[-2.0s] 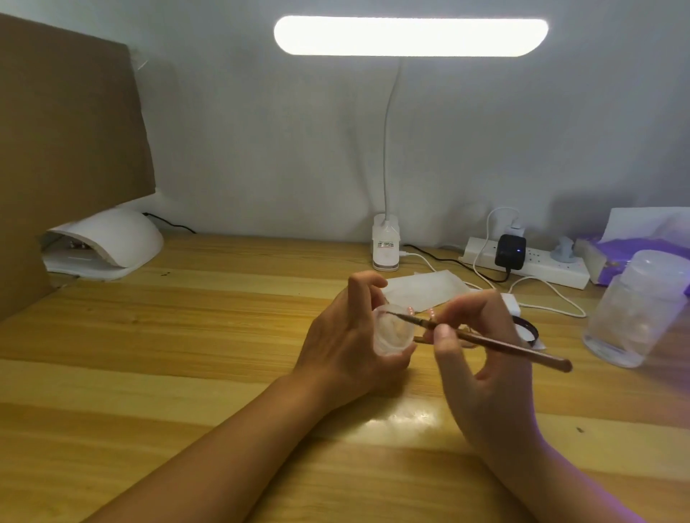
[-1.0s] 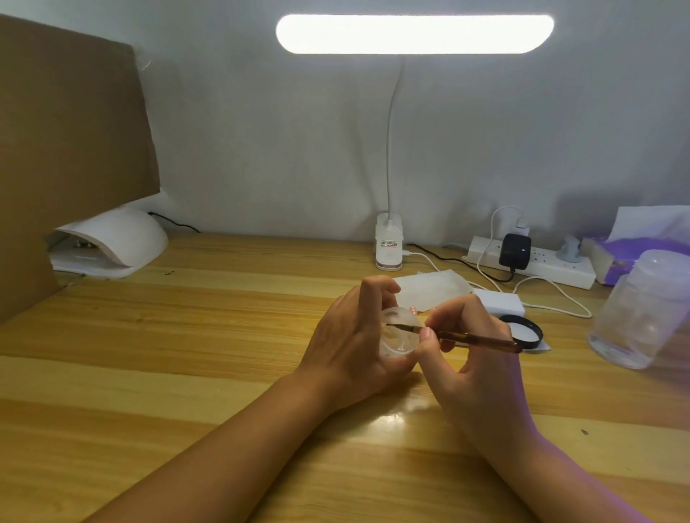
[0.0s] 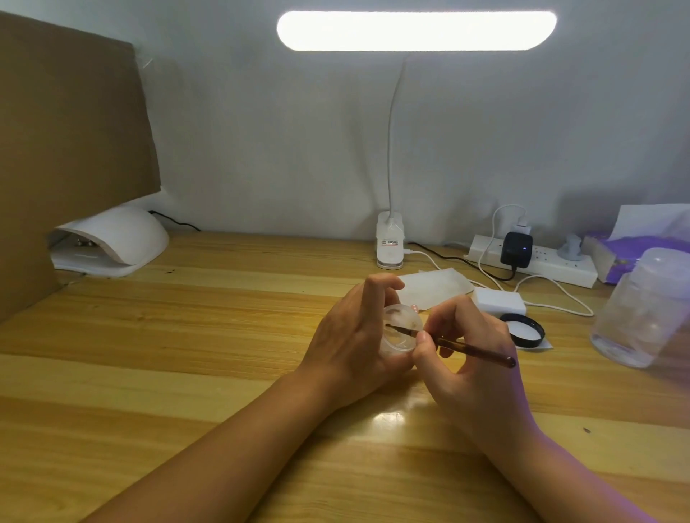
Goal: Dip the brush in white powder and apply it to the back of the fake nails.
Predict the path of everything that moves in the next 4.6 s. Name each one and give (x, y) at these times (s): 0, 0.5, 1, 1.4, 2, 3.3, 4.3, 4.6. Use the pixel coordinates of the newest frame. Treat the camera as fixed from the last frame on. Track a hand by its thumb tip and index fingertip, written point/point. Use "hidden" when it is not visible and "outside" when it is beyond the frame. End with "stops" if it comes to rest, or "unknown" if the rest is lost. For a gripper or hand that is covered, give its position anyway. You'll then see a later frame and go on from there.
rose-gold nail brush: (452, 344) (451, 341) (471, 341) (453, 336) (492, 327) (492, 324) (519, 337) (505, 339)
small frosted powder jar: (401, 328) (398, 328) (349, 294) stops
fake nail on small metal stand: hidden hidden (392, 314) (392, 314) (392, 314) (401, 325) (411, 344) (411, 345)
left hand: (428, 345)/(404, 285) (431, 347)/(399, 279) (381, 300)/(340, 264) (385, 315)/(337, 267) (402, 322)/(383, 320) (406, 325)/(403, 322) (415, 347)/(417, 346) (411, 348)/(414, 346)
right hand: (418, 334)/(421, 331) (414, 330)/(420, 325) (444, 315)/(430, 300) (422, 313)/(409, 313) (461, 315)/(438, 308) (467, 305)/(441, 308) (445, 312)/(452, 324) (435, 321)/(441, 332)

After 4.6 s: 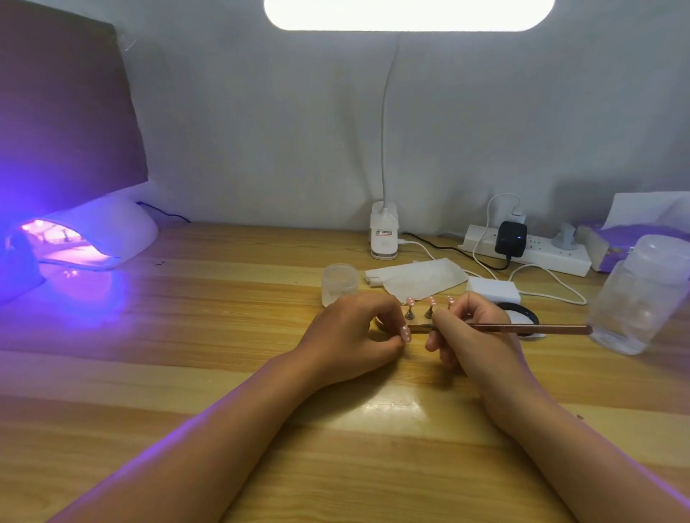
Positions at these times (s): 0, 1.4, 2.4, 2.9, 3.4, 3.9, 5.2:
rose-gold nail brush: (500, 328) (491, 332) (502, 325) (493, 328) (507, 326) (502, 324) (489, 345)
left hand: (405, 338)/(408, 336) (405, 339)/(404, 335) (414, 338)/(403, 333) (411, 341)/(404, 335) (416, 338)/(409, 333) (412, 335)/(411, 333) (358, 293)/(316, 263)
right hand: (430, 311)/(436, 322) (419, 314)/(429, 324) (431, 301)/(438, 315) (424, 314)/(431, 325) (436, 309)/(444, 320) (434, 315)/(443, 326) (433, 294)/(438, 297)

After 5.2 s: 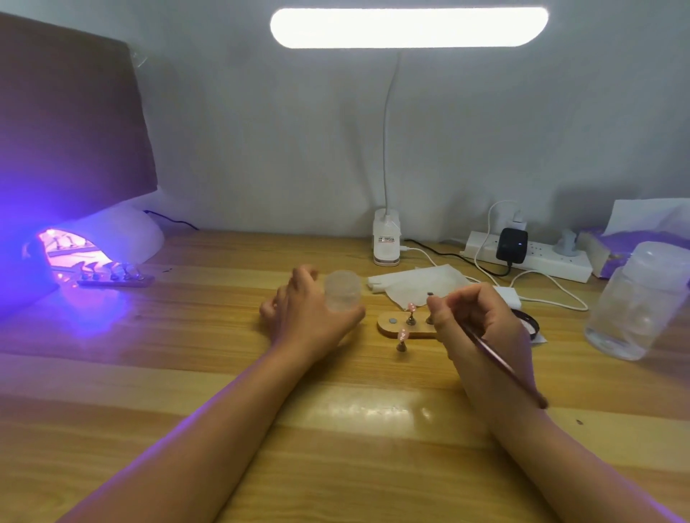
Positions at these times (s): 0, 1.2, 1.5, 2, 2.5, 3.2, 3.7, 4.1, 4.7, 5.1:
rose-gold nail brush: (487, 349) (440, 335) (445, 336) (493, 332) (506, 328) (496, 335) (492, 334) (489, 337) (520, 329) (503, 332)
small frosted powder jar: (343, 292) (389, 300) (374, 296) (339, 291) stops
left hand: (361, 298)/(319, 269) (405, 326)/(378, 279) (389, 314)/(359, 281) (355, 303)/(316, 277) (403, 345)/(398, 334) (411, 339)/(408, 336) (411, 342)/(408, 337) (412, 342)/(404, 337) (414, 345)/(410, 339) (409, 343)/(412, 339)
right hand: (432, 300)/(438, 302) (409, 316)/(417, 313) (419, 307)/(422, 309) (428, 304)/(441, 318) (447, 295)/(445, 304) (424, 313)/(434, 325) (422, 329)/(433, 334) (417, 317)/(429, 325) (443, 299)/(447, 310) (431, 315)/(441, 330)

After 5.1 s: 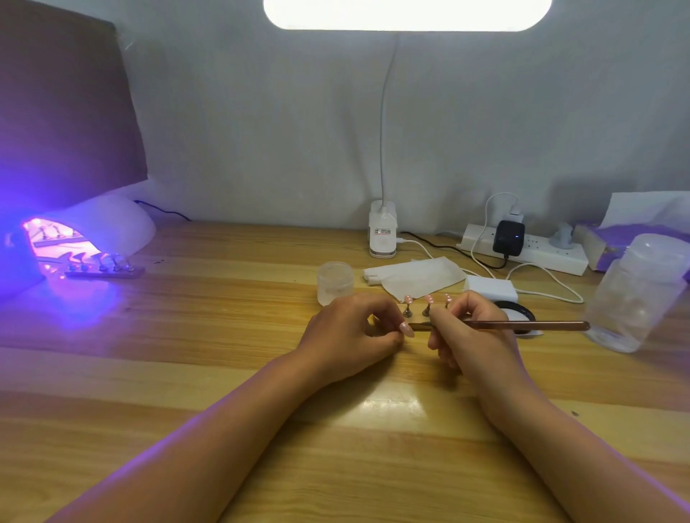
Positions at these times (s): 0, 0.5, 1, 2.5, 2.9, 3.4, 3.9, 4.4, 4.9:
rose-gold nail brush: (500, 325) (496, 324) (491, 329) (505, 333) (489, 334) (498, 329) (488, 334) (503, 329) (506, 325)
right hand: (428, 308)/(438, 322) (424, 319)/(435, 329) (417, 304)/(427, 321) (429, 302)/(438, 315) (418, 306)/(424, 323) (427, 318)/(436, 327) (416, 310)/(425, 325) (431, 313)/(440, 321) (435, 293)/(440, 301)

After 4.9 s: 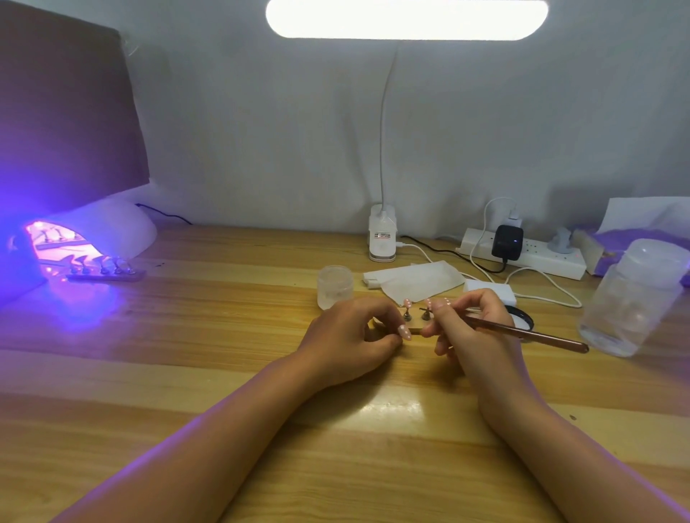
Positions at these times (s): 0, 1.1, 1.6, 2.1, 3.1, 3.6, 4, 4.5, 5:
rose-gold nail brush: (505, 329) (491, 333) (488, 337) (491, 333) (488, 336) (500, 332) (489, 338) (499, 332) (487, 337)
right hand: (434, 297)/(438, 305) (415, 328)/(427, 335) (413, 320)/(426, 323) (415, 324)/(427, 322) (414, 322)/(426, 329) (425, 317)/(432, 326) (416, 322)/(427, 331) (422, 311)/(432, 322) (412, 325)/(423, 324)

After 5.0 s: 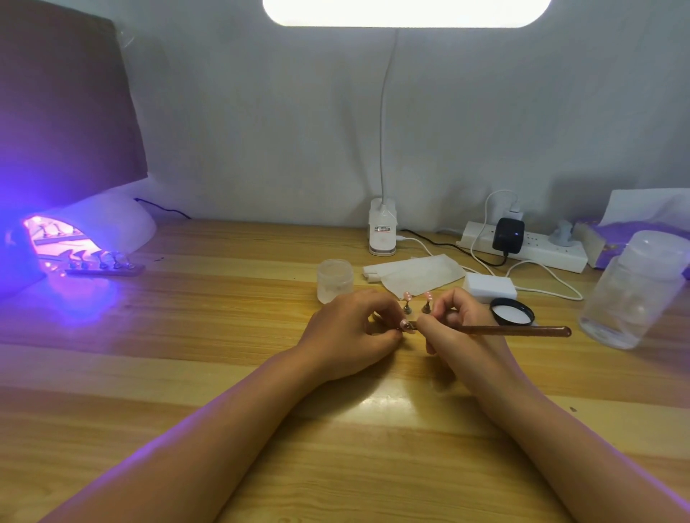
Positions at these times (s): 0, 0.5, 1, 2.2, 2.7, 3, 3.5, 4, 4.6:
rose-gold nail brush: (487, 329) (497, 324) (492, 325) (489, 330) (493, 328) (487, 330) (492, 325) (489, 330) (512, 326)
fake nail on small metal stand: (405, 326) (405, 326) (405, 326) (403, 328) (406, 325) (403, 325) (405, 324) (402, 324) (386, 303)
left hand: (402, 332)/(408, 326) (403, 328)/(409, 326) (403, 328)/(407, 324) (406, 331)/(408, 324) (405, 333)/(406, 326) (402, 332)/(404, 323) (403, 332)/(405, 325) (404, 333)/(405, 323) (387, 305)/(390, 301)
right hand: (412, 318)/(424, 317) (421, 303)/(431, 310) (416, 318)/(429, 324) (413, 313)/(423, 321) (418, 305)/(431, 309) (408, 314)/(423, 315) (417, 316)/(429, 309) (413, 311)/(424, 313) (435, 294)/(439, 299)

